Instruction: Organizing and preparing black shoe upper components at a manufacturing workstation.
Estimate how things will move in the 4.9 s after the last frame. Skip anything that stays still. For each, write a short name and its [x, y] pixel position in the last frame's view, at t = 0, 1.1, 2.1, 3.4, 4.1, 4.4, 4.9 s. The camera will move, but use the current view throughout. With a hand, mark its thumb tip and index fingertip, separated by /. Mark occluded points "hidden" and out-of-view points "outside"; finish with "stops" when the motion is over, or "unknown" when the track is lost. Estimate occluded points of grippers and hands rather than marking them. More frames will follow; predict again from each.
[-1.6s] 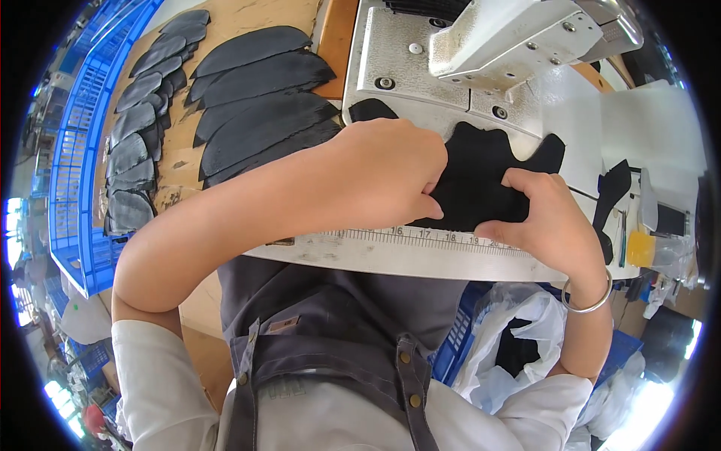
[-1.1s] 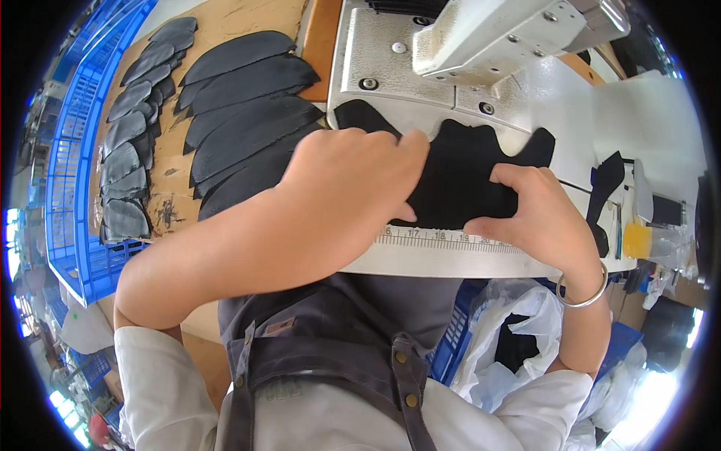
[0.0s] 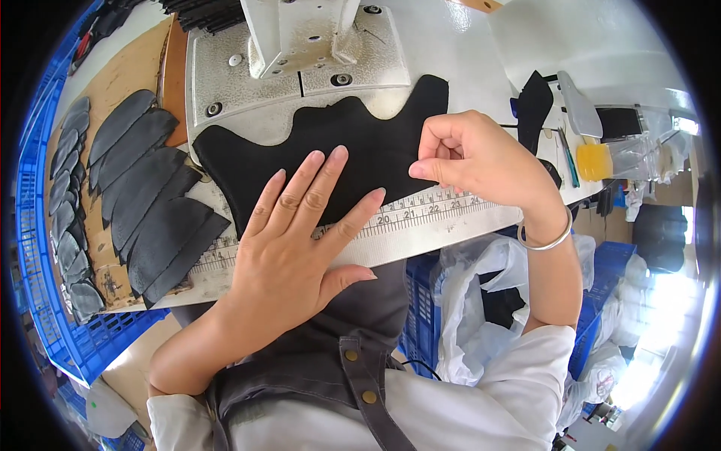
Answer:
black fabric shoe upper: [327, 152] [364, 266] outside stops
stack of black shoe uppers: hidden hidden hidden [475, 283] [472, 278] [473, 288] [536, 329]
left hand: [374, 274]/[373, 196] [349, 314]/[375, 266] unknown
right hand: [410, 171]/[432, 170] [458, 279]/[444, 252] outside [477, 289]/[506, 280] [470, 289]/[498, 274] [470, 304]/[497, 286] [531, 386]/[534, 320]

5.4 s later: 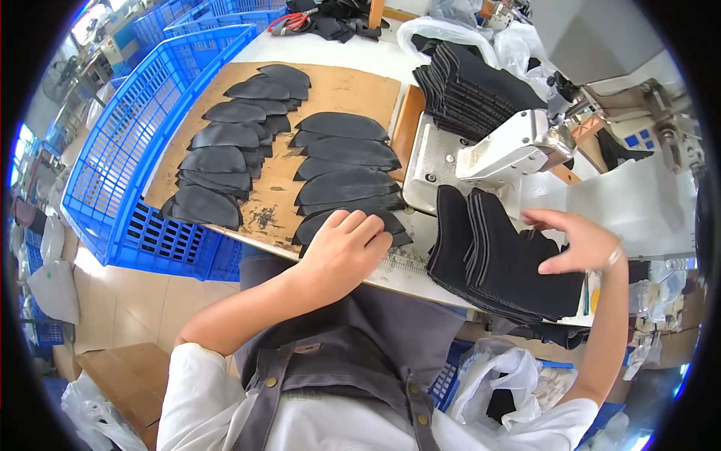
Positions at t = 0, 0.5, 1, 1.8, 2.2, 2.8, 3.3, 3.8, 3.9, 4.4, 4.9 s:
dark curved reinforcement patch: [351, 231] [328, 239] [329, 232] [246, 160] [244, 196] [350, 318] [545, 293] [533, 294] stops
left hand: [373, 259]/[380, 243] [345, 268]/[346, 255] [353, 250]/[361, 243] [190, 133]/[210, 134] [246, 184]/[244, 180] [337, 322]/[359, 282] [527, 291]/[516, 276] [514, 298]/[513, 273] [513, 298]/[514, 271] [514, 298]/[516, 272] [509, 289]/[500, 264]
right hand: [542, 271]/[527, 215] [374, 299]/[370, 278] [373, 292]/[371, 267] [367, 277]/[375, 269] [314, 253]/[320, 216] [354, 359]/[356, 323] [555, 303]/[557, 296] [542, 312]/[562, 311] [542, 313]/[561, 309] [542, 312]/[560, 306] [536, 313]/[561, 306]

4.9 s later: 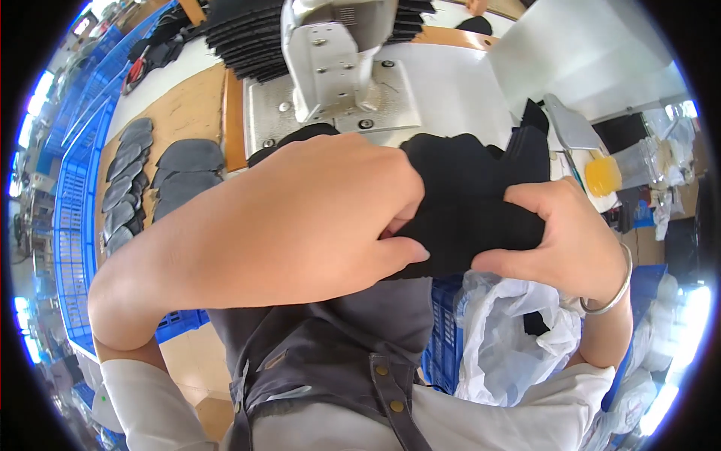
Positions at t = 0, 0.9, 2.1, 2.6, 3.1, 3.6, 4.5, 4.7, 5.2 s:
dark curved reinforcement patch: [456, 237] [457, 237] [467, 223] hidden hidden hidden hidden hidden hidden
black fabric shoe upper: [442, 184] [442, 184] [442, 184] [462, 195] [345, 65] outside stops
dark curved reinforcement patch: [225, 268] [225, 268] [225, 268] [225, 268] [225, 268] [225, 268] [453, 227] stops
left hand: [408, 249]/[365, 224] [397, 313]/[474, 202] [419, 309]/[496, 249] [440, 287]/[512, 218] outside [204, 128]/[203, 114] [407, 256]/[385, 219] [419, 249]/[385, 229] [424, 249]/[352, 228]
right hand: [485, 261]/[532, 231] [475, 259]/[511, 228] [512, 239]/[540, 233] [557, 241]/[579, 183] [395, 309]/[369, 286] [267, 293]/[248, 275] [484, 238]/[493, 219] [485, 242]/[498, 218] [474, 251]/[490, 213]

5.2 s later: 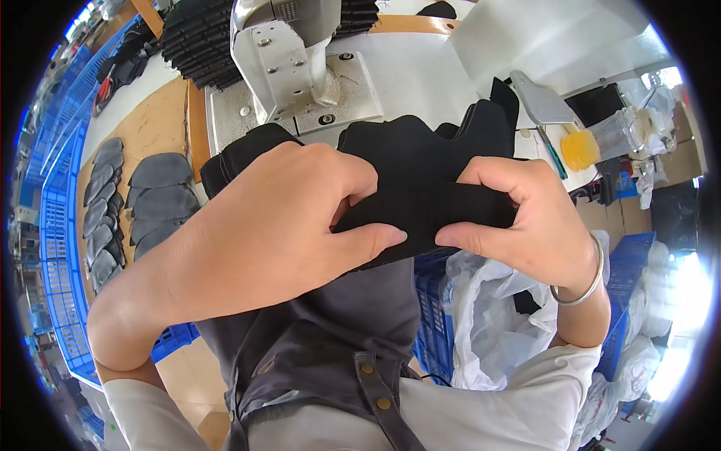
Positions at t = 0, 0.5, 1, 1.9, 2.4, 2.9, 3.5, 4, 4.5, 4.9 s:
dark curved reinforcement patch: [422, 218] [421, 216] [410, 220] [395, 215] [415, 211] [415, 211] [415, 211] [415, 211] hidden hidden
black fabric shoe upper: [394, 169] [394, 169] [394, 169] [394, 169] [394, 169] [394, 169] [394, 169] [392, 173] [388, 174] [153, 5]
left hand: [392, 240]/[314, 225] [388, 240]/[315, 224] [353, 233]/[306, 222] [318, 288]/[367, 179] [397, 303]/[447, 186] [390, 307]/[443, 197] [384, 311]/[455, 237] [379, 298]/[459, 236] [331, 252]/[368, 179] [103, 65]/[114, 8]
right hand: [446, 237]/[461, 196] [443, 241]/[460, 196] [440, 248]/[464, 191] [424, 227]/[455, 182] [473, 196]/[499, 200] [479, 194]/[501, 207] [476, 210]/[493, 208] [479, 211]/[515, 193] [549, 225]/[560, 125] [423, 294]/[422, 222]

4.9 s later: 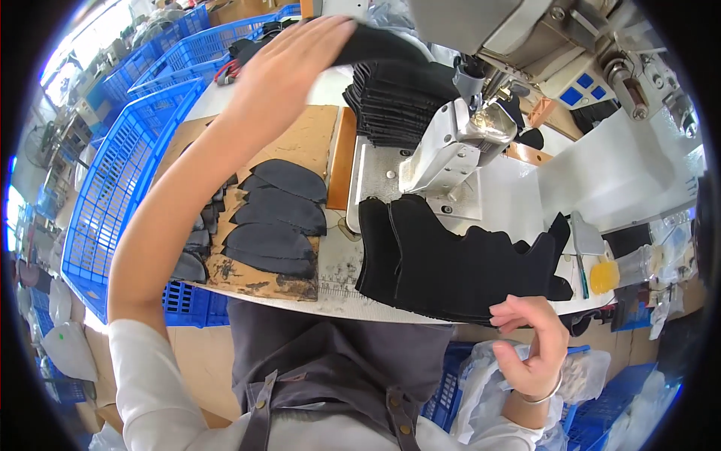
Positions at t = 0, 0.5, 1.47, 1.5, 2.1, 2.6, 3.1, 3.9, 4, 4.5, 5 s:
black fabric shoe upper: [366, 45] [419, 78] [413, 80] stops
dark curved reinforcement patch: [270, 242] [270, 242] [259, 218] [246, 212] [233, 286] [477, 301] [479, 294] [477, 299] [475, 298] [472, 298] [463, 300]
left hand: [310, 63]/[349, 25] [402, 101]/[405, 76] [257, 216]/[256, 201] [235, 198]/[235, 187] [200, 281]/[212, 244] [441, 313]/[442, 278] [465, 298]/[438, 280] [454, 303]/[431, 282] [453, 302]/[430, 281] [440, 295]/[418, 281] [410, 291]/[421, 263]
right hand: [486, 346]/[507, 298] [347, 355]/[339, 334] [299, 302]/[297, 264] [299, 302]/[297, 264] [285, 328]/[292, 274] [502, 317]/[510, 305] [500, 310]/[511, 292] [494, 313]/[509, 289] [489, 316]/[507, 288] [487, 317]/[513, 290] [489, 314]/[515, 286]

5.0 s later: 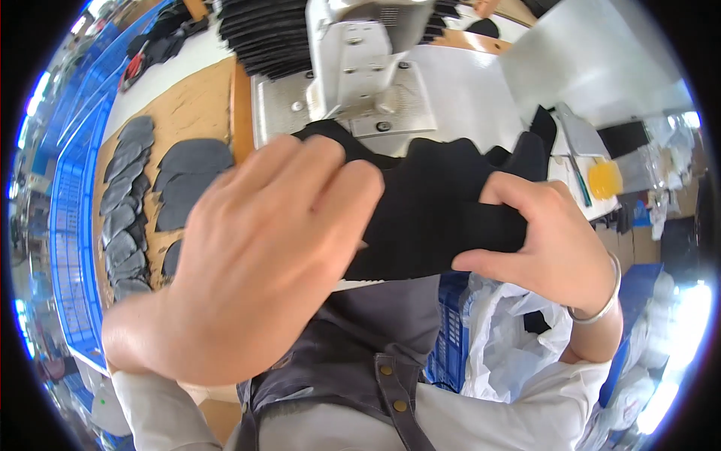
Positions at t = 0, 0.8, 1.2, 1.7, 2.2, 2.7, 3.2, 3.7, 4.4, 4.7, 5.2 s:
dark curved reinforcement patch: [434, 239] [444, 229] [444, 229] [444, 229] hidden hidden hidden hidden hidden hidden hidden
black fabric shoe upper: [426, 189] [426, 189] [426, 189] [434, 194] [439, 193] [434, 194] [504, 230] outside outside stops
dark curved reinforcement patch: [172, 259] [172, 259] [172, 259] [172, 259] [172, 259] [172, 259] [172, 259] [172, 259] [172, 259] [179, 276] [196, 269]
left hand: [344, 256]/[342, 217] [384, 305]/[467, 260] [377, 288]/[466, 254] [389, 299]/[479, 255] [439, 288]/[496, 209] [460, 285]/[495, 202] [457, 278]/[517, 208] outside [259, 280]/[230, 264] [238, 253]/[226, 260] [240, 258]/[218, 241]
right hand: [469, 259]/[500, 214] [504, 227]/[524, 226] [507, 226]/[523, 224] [509, 225]/[543, 186] [520, 214]/[557, 183] [515, 217]/[553, 193] [583, 277]/[628, 204] [469, 312]/[472, 280] [330, 359]/[308, 353] [330, 349]/[310, 342] [307, 344]/[292, 335]

